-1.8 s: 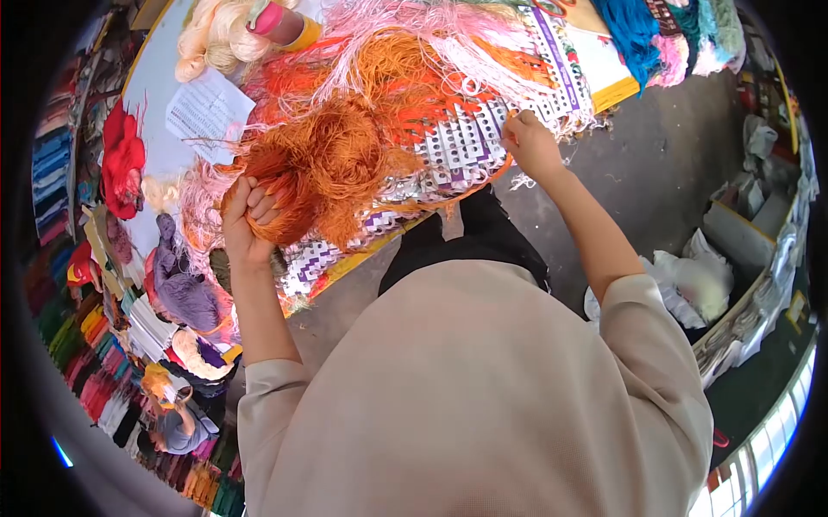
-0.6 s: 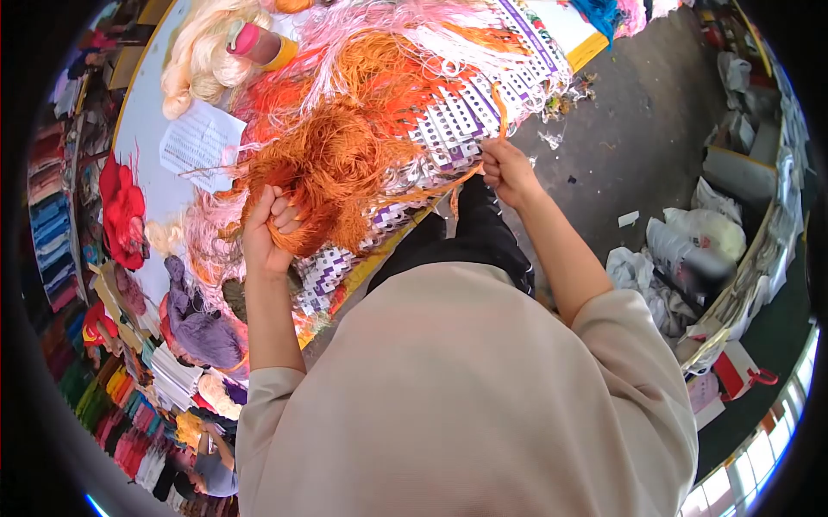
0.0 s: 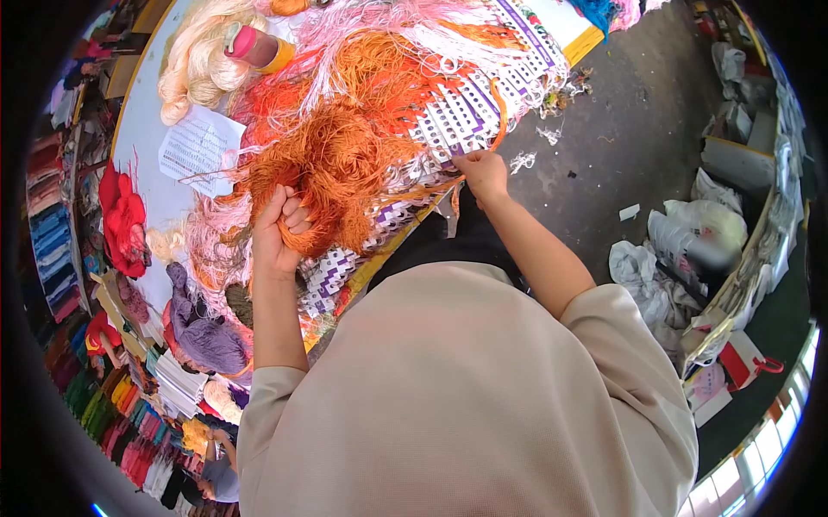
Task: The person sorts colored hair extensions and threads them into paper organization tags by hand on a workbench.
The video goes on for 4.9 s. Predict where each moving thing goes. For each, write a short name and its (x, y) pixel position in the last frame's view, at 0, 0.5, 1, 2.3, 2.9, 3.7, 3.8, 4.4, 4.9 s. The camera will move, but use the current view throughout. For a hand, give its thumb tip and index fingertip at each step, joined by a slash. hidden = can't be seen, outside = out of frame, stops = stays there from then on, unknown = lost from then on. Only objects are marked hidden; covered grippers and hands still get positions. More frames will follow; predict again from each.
orange thread bundle: (323, 174) (320, 171) (307, 180) (314, 160) (316, 159) (317, 157) (317, 156) (326, 152) (326, 151)
left hand: (276, 189)/(288, 191) (271, 185)/(281, 187) (219, 201)/(227, 202) (331, 172)/(338, 170) (379, 137)/(384, 138) (396, 134)/(404, 129) (393, 135)/(401, 131) (429, 177)/(433, 167) (414, 157)/(427, 166)
right hand: (457, 160)/(463, 167) (485, 141)/(489, 144) (579, 103)/(575, 106) (510, 92)/(510, 97) (415, 130)/(418, 117) (417, 134)/(415, 127) (432, 128)/(430, 123) (435, 178)/(439, 176) (445, 128)/(442, 127)

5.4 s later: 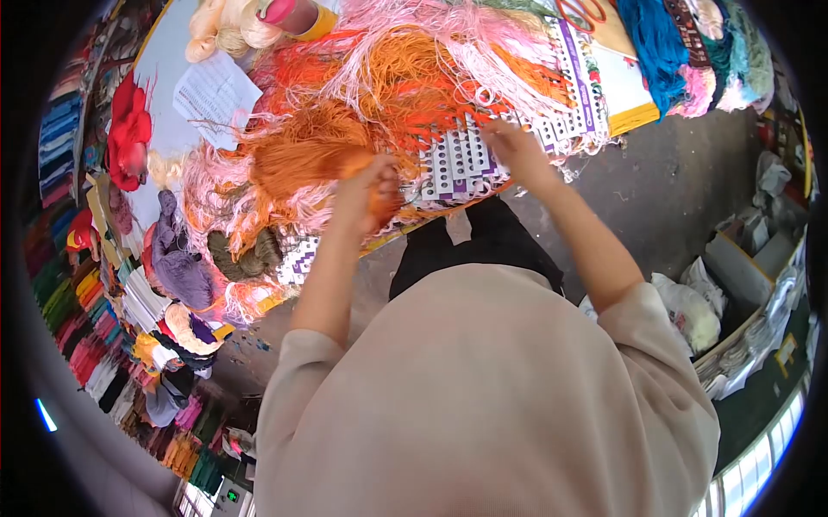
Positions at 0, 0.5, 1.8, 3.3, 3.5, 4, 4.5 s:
orange thread bundle: (321, 158) (340, 145) (320, 165) (276, 168) (272, 176) (324, 148) (350, 145)
left hand: (382, 159)/(390, 163) (436, 154)/(439, 161) (289, 159)/(295, 161) (161, 217)/(165, 201) (149, 233)/(152, 219) (384, 151)/(392, 149) (455, 149)/(451, 155)
right hand: (497, 138)/(492, 133) (451, 149)/(454, 143) (442, 161)/(447, 148) (750, 163)/(748, 171) (757, 173)/(750, 173) (460, 118)/(460, 126) (465, 138)/(467, 136)

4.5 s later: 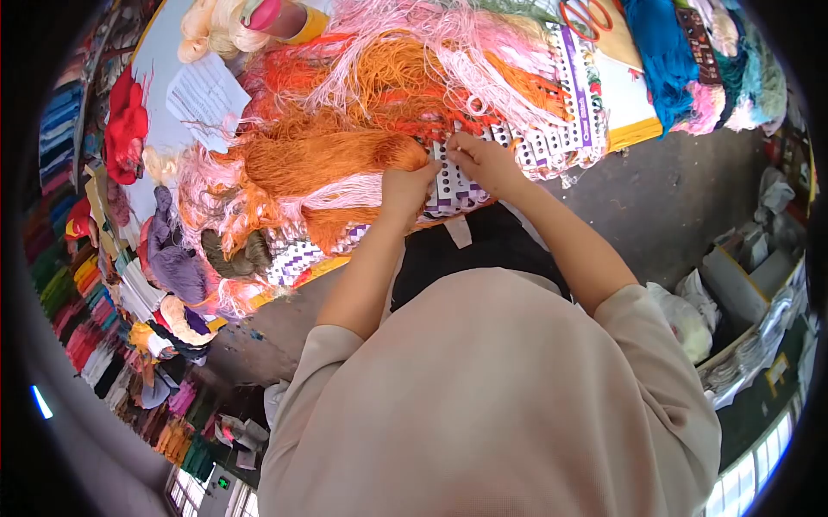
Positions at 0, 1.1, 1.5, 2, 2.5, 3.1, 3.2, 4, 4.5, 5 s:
orange thread bundle: (334, 158) (337, 154) (322, 165) (237, 207) (194, 284) (191, 288) (190, 297) (178, 314) (175, 318) (194, 298)
left hand: (440, 164)/(437, 170) (432, 163)/(442, 161) (363, 163)/(367, 163) (136, 261)/(136, 247) (140, 279)/(140, 276) (144, 286)/(149, 283) (146, 298)/(155, 293) (165, 314)/(198, 279) (173, 319)/(191, 299) (203, 308)/(234, 290)
right hand: (451, 153)/(454, 151) (450, 161)/(445, 151) (446, 170)/(448, 151) (549, 121)/(523, 86) (325, 380)/(311, 356) (310, 356)/(296, 337) (306, 359)/(292, 340) outside/(247, 514) (216, 347)/(203, 330) (239, 311)/(239, 308)

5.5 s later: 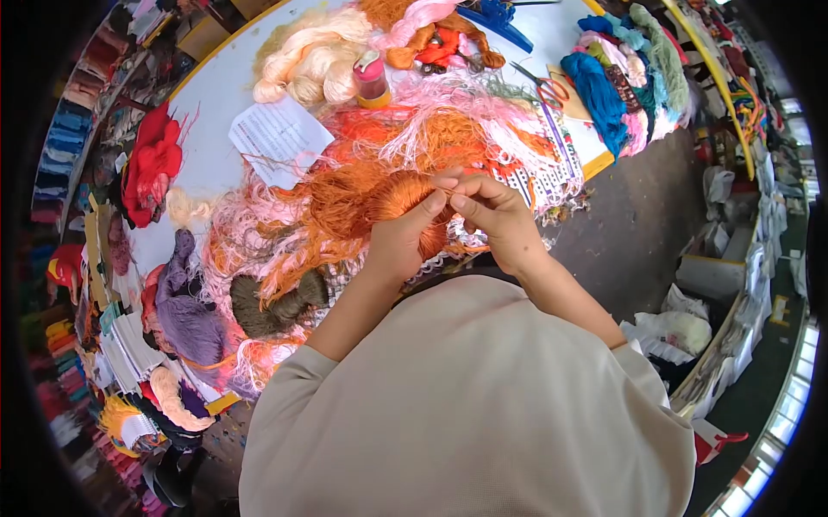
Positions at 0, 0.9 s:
orange thread bundle: (382, 204) (433, 160)
left hand: (435, 195)/(454, 181) (448, 135)/(471, 133)
right hand: (458, 197)/(453, 199) (537, 120)/(537, 125)

